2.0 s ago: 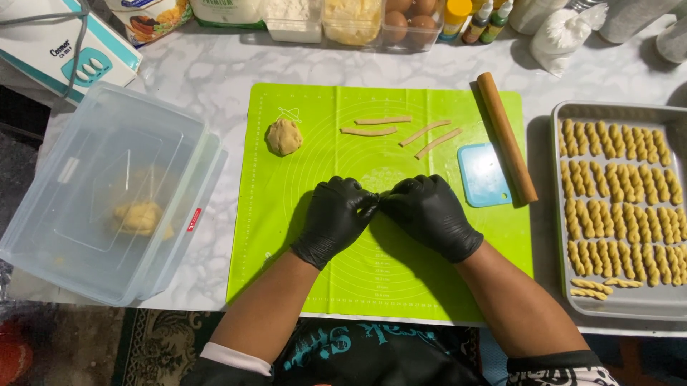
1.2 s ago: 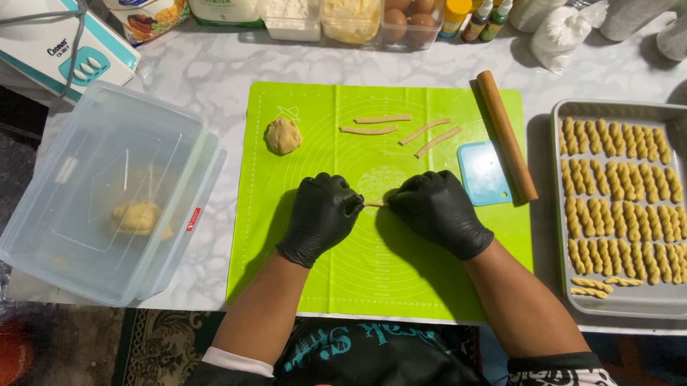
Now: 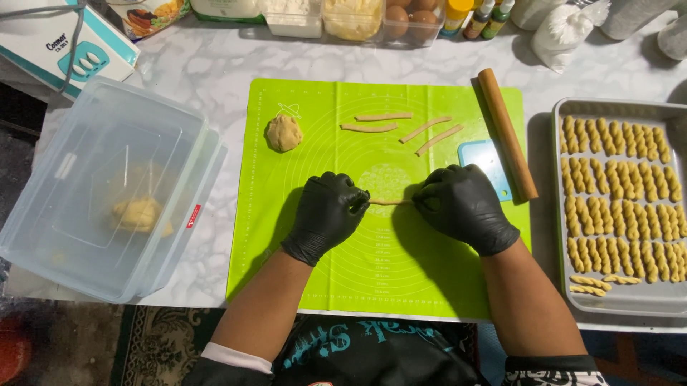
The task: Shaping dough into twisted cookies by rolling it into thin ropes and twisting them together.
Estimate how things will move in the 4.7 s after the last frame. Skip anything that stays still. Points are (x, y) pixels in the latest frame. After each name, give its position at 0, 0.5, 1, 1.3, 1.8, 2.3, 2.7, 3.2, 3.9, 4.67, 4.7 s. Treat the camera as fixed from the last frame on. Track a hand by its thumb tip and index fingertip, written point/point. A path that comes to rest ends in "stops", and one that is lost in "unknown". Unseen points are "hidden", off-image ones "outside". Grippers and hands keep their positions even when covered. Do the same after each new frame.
thin rope of yellow dough: (390, 203) (392, 203) hidden hidden hidden (395, 219) (395, 210) (395, 211) (396, 212) (400, 218) (400, 218)
left hand: (362, 204)/(361, 202) (364, 204)/(362, 198) (386, 216)/(383, 181) (385, 252)/(386, 209) (380, 254)/(387, 211) (389, 256)/(390, 215) (385, 243)/(388, 201) (389, 257)/(395, 214) (390, 241)/(391, 196) (395, 261)/(390, 214) (393, 264)/(389, 217)
right hand: (421, 209)/(421, 203) (425, 210)/(423, 202) (398, 224)/(390, 182) (397, 263)/(396, 217) (400, 258)/(400, 212) (395, 268)/(400, 220) (395, 247)/(404, 201) (397, 264)/(401, 217) (402, 247)/(406, 202) (405, 263)/(414, 216) (405, 266)/(414, 219)

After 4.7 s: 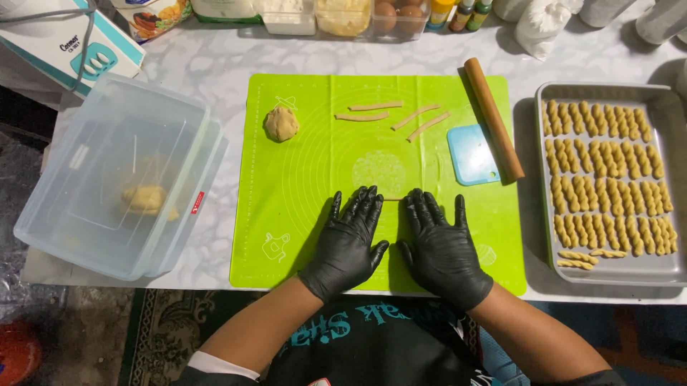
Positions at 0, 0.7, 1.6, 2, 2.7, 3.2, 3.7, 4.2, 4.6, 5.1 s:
left hand: (387, 243)/(382, 198) (389, 222)/(377, 174) (382, 226)/(388, 183) (385, 223)/(388, 179) (376, 223)/(373, 176) (378, 225)/(373, 179) (372, 228)/(369, 178) (353, 198)/(358, 186) (350, 185)/(355, 176) (345, 199)/(356, 160)
right hand: (399, 245)/(406, 200) (395, 220)/(406, 178) (390, 230)/(392, 189) (390, 224)/(394, 180) (398, 221)/(407, 180) (397, 224)/(408, 182) (403, 233)/(419, 185) (431, 193)/(435, 198) (438, 201)/(441, 202) (428, 228)/(428, 210)

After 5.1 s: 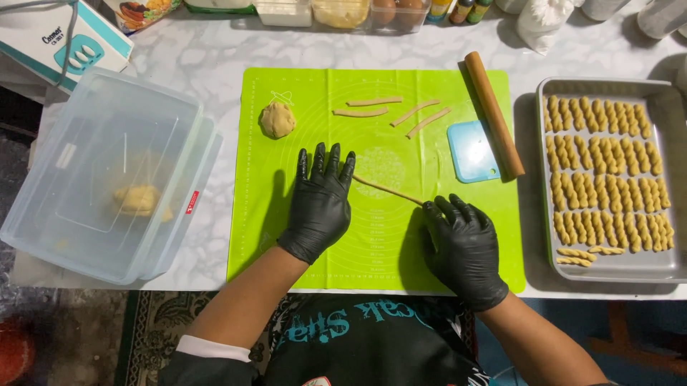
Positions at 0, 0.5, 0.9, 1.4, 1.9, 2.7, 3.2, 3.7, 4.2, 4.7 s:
left hand: (341, 197)/(352, 156) (339, 220)/(347, 182) (342, 215)/(352, 174) (343, 221)/(352, 176) (345, 230)/(351, 188) (344, 229)/(349, 183) (344, 233)/(348, 195) (345, 235)/(349, 194) (347, 229)/(353, 188) (352, 249)/(362, 204)
right hand: (426, 226)/(425, 208) (422, 219)/(426, 191) (422, 226)/(424, 194) (419, 215)/(423, 181) (422, 211)/(423, 177) (418, 203)/(419, 169) (418, 201)/(417, 168) (418, 204)/(418, 174) (419, 202)/(418, 172) (413, 192)/(411, 161)

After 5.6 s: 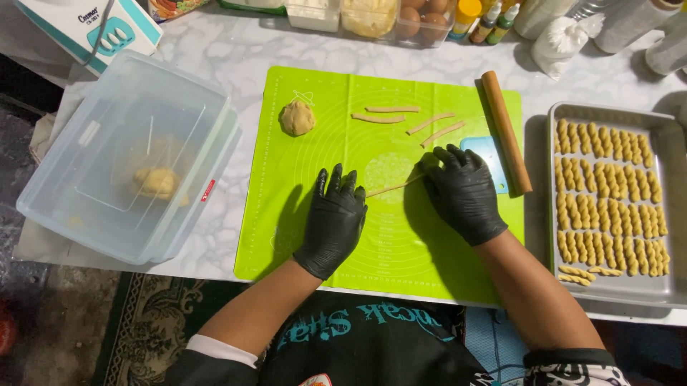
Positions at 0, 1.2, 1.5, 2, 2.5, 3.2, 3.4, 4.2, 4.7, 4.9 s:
left hand: (361, 209)/(360, 191) (351, 214)/(358, 193) (354, 207)/(362, 182) (358, 203)/(358, 190) (376, 185)/(373, 187) (386, 167)/(395, 150) (386, 173)/(398, 149) (401, 177)/(401, 147) (411, 168)/(410, 147) (410, 174)/(408, 148)
right hand: (424, 175)/(424, 168) (437, 209)/(435, 196) (439, 212)/(436, 200) (437, 197)/(437, 192) (423, 184)/(423, 179) (396, 178)/(398, 161) (397, 175)/(398, 153) (394, 174)/(400, 145) (411, 167)/(390, 170) (407, 174)/(393, 187)

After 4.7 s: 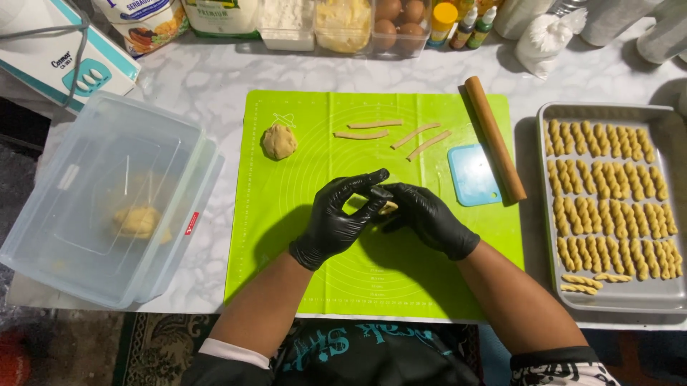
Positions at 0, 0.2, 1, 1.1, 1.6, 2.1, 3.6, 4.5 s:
thin rope of yellow dough: (388, 206) (390, 207) (381, 191) (382, 191) (385, 192) (389, 194) (379, 195) (380, 196)
left hand: (392, 191)/(389, 171) (392, 197)/(387, 172) (369, 186)/(373, 174) (374, 193)/(373, 173) (378, 190)/(374, 179) (378, 193)/(376, 182) (366, 199)/(367, 197) (358, 199)/(358, 194)
right hand: (396, 186)/(376, 190) (393, 193)/(381, 206) (395, 200)/(392, 193) (394, 200)/(392, 192) (396, 200)/(395, 188) (396, 203)/(396, 186) (392, 198)/(392, 190) (404, 203)/(401, 193)

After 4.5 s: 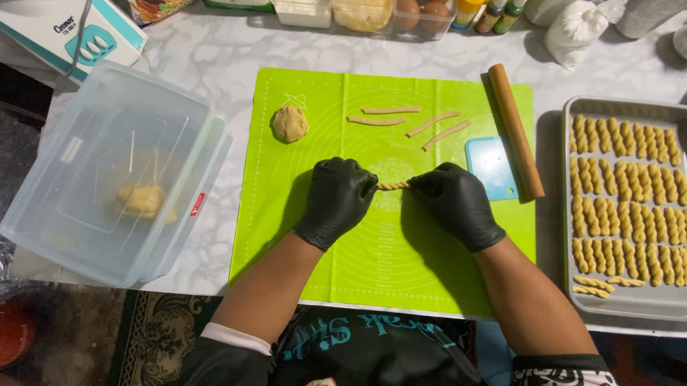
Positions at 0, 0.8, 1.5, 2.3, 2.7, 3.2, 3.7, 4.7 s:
left hand: (369, 188)/(369, 182) (368, 185)/(366, 179) (370, 185)/(369, 182) (370, 185)/(369, 184) (370, 182)/(367, 179) (371, 186)/(369, 185) (358, 175)/(368, 159) (349, 176)/(359, 159)
right hand: (416, 194)/(414, 183) (414, 193)/(415, 182) (414, 192)/(415, 183) (414, 192)/(415, 181) (418, 189)/(417, 178) (416, 193)/(415, 182) (488, 169)/(485, 144) (479, 191)/(515, 165)

